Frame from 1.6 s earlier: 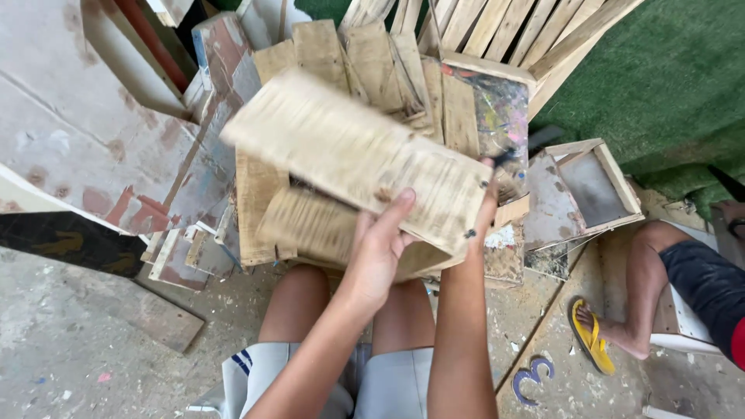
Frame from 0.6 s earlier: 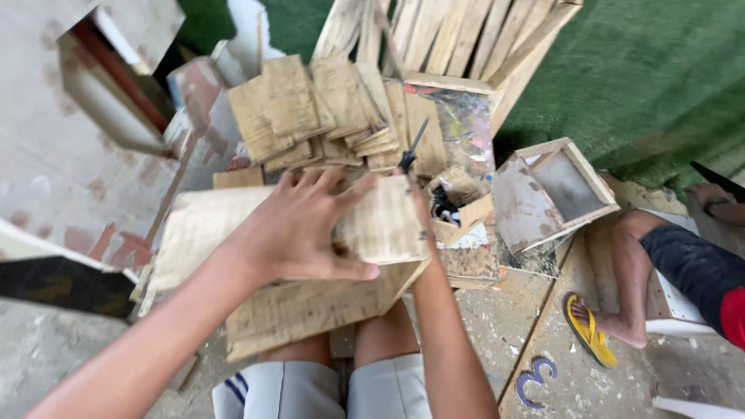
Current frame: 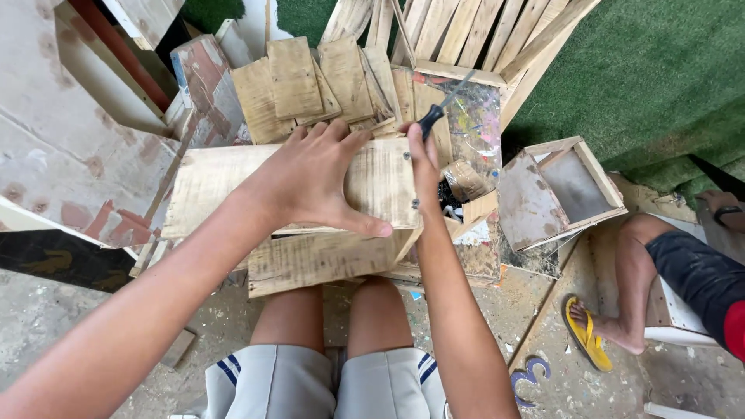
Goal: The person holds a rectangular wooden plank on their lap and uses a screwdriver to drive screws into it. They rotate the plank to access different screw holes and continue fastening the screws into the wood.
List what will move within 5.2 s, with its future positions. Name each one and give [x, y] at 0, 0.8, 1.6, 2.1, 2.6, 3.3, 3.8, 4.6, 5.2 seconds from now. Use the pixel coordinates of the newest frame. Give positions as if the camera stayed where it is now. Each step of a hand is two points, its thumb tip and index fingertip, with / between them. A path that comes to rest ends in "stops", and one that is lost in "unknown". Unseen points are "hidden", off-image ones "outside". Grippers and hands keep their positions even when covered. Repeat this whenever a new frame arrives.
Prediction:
U-shaped wooden plank assembly: [305, 207] [291, 190] [300, 183] stops
black-handled screwdriver: [436, 112] [570, 107] [477, 152] [475, 146] [471, 152] [464, 143] [454, 134] [448, 150] [460, 152]
left hand: [392, 243]/[365, 141] [427, 239]/[403, 135] [434, 248]/[417, 141] [427, 241]/[413, 146] [425, 241]/[408, 147] [424, 238]/[408, 149] [425, 241]/[413, 142] [425, 243]/[414, 145] [430, 243]/[423, 142]
right hand: [411, 128]/[395, 129] [592, 104]/[608, 79] [480, 101]/[503, 127] [477, 98]/[500, 120] [469, 105]/[493, 123] [463, 88]/[488, 104] [444, 89]/[459, 94] [473, 150]/[451, 134] [453, 138]/[477, 121]

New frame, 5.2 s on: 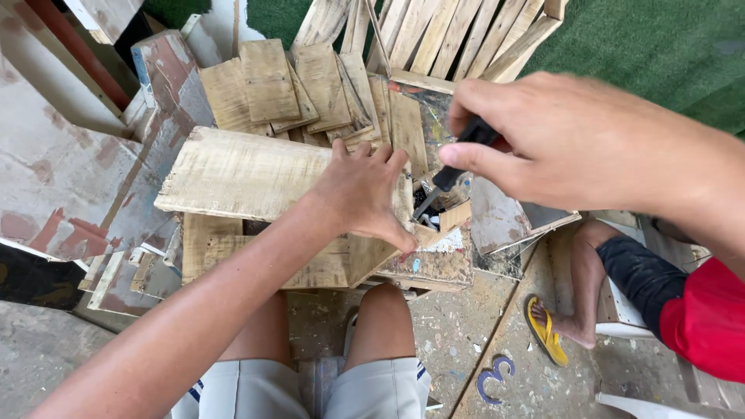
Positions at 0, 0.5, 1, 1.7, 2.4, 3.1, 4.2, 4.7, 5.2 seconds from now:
U-shaped wooden plank assembly: [285, 192] [277, 190] [284, 187] [285, 191] [286, 197] [306, 156] [344, 169] [429, 199] [377, 171]
black-handled screwdriver: [452, 172] [422, 156] [441, 159] [460, 168] [422, 169] [517, 161] [638, 178] [629, 184] [620, 192]
left hand: [417, 256]/[409, 159] [407, 251]/[396, 158] [411, 255]/[408, 152] [419, 247]/[409, 162] [416, 265]/[408, 171] [353, 277]/[405, 210] [354, 245]/[350, 257] [422, 272]/[396, 266] [369, 243]/[350, 238]
right hand: [447, 159]/[467, 143] [421, 77]/[453, 141] [452, 107]/[486, 157] [532, 107]/[481, 148] [432, 86]/[447, 128] [557, 118]/[554, 125] [733, 163]/[699, 158] unknown

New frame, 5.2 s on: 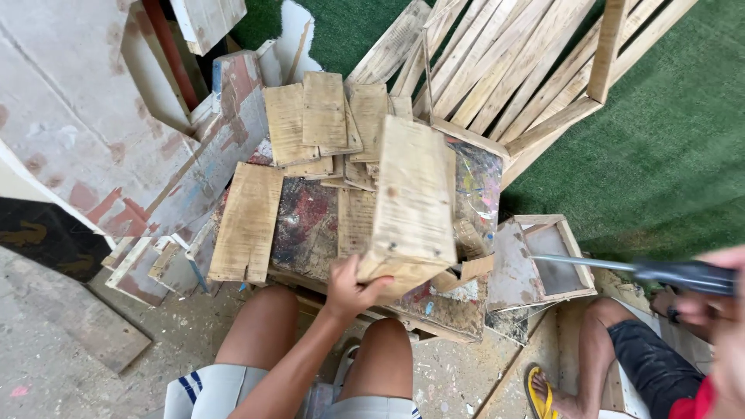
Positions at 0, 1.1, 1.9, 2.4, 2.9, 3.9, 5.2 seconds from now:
black-handled screwdriver: [646, 270] [432, 215] [423, 211] [424, 217] [417, 223] [407, 205] [436, 184]
left hand: [389, 274]/[370, 266] [404, 266]/[387, 252] [406, 274]/[390, 259] [406, 275]/[389, 264] [408, 275]/[381, 269] [406, 279]/[375, 279] [408, 270]/[387, 262]
right hand: [727, 254]/[685, 258] [440, 187]/[450, 196] [418, 202]/[458, 192] [434, 227]/[455, 212] [447, 229]/[443, 210] [413, 148]/[396, 166] [450, 143]/[464, 194]

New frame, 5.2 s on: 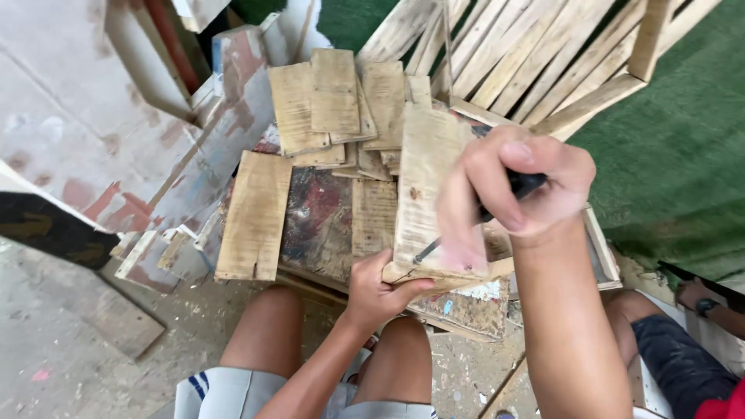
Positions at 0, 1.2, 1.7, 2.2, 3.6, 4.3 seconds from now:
black-handled screwdriver: [480, 215] [483, 218] [467, 235] [468, 223] [459, 213] [455, 236]
left hand: [428, 284]/[403, 271] [431, 285]/[408, 272] [434, 285]/[389, 286] [433, 284]/[409, 269] [429, 283]/[411, 267] [422, 211]/[423, 212]
right hand: [502, 163]/[515, 228] [503, 211]/[500, 199] [514, 246]/[482, 231] [484, 238]/[491, 195] [438, 203]/[498, 227] [514, 217]/[496, 219]

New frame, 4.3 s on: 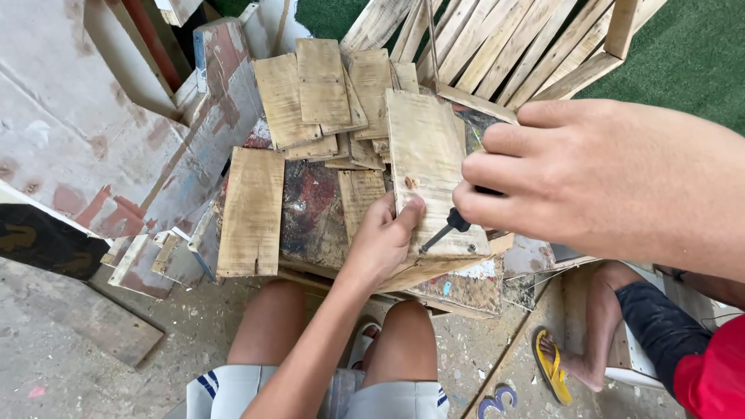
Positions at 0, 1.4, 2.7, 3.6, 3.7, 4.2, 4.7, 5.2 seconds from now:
U-shaped wooden plank assembly: [425, 184] [428, 178] [418, 181] [399, 215] [392, 220] [288, 231] [289, 302] [295, 295]
black-handled screwdriver: [459, 219] [475, 223] [455, 244] [495, 380] [485, 398] [434, 380] [419, 307] [433, 281]
left hand: [423, 197]/[422, 198] [423, 195]/[431, 204] [425, 202]/[431, 210] [401, 269]/[413, 245] [399, 280]/[404, 249] [370, 290]/[330, 254] [390, 308]/[387, 280] [398, 258]/[357, 211]
right hand: [514, 197]/[497, 200] [479, 228]/[518, 202] [529, 246]/[484, 228] [516, 418]/[523, 383] outside/[502, 395] [440, 404]/[434, 381] [406, 316]/[413, 299] [404, 294]/[412, 278]

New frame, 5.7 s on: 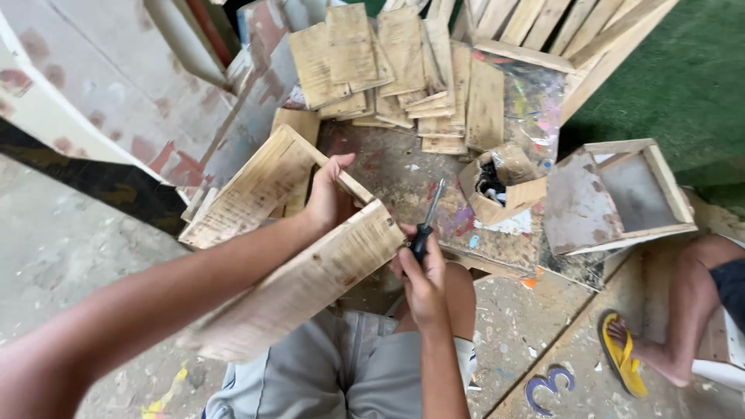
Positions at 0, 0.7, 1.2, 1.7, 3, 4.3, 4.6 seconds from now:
U-shaped wooden plank assembly: [297, 250] [310, 236] [304, 235] [313, 230] [284, 215] [291, 214] [297, 208]
black-handled screwdriver: [424, 229] [414, 367] [411, 373] [437, 375] [442, 392] [457, 377] [465, 377]
left hand: [359, 162]/[380, 171] [298, 234]/[355, 217] [293, 238]/[348, 216] [322, 248]/[372, 225] [302, 269]/[361, 225] [246, 237]/[341, 180] [274, 242]/[351, 182]
right hand: [406, 251]/[405, 230] [423, 385]/[418, 355] [420, 387]/[421, 354] [441, 393]/[453, 366] [445, 398]/outside [470, 389]/[486, 356] [478, 391]/[494, 360]

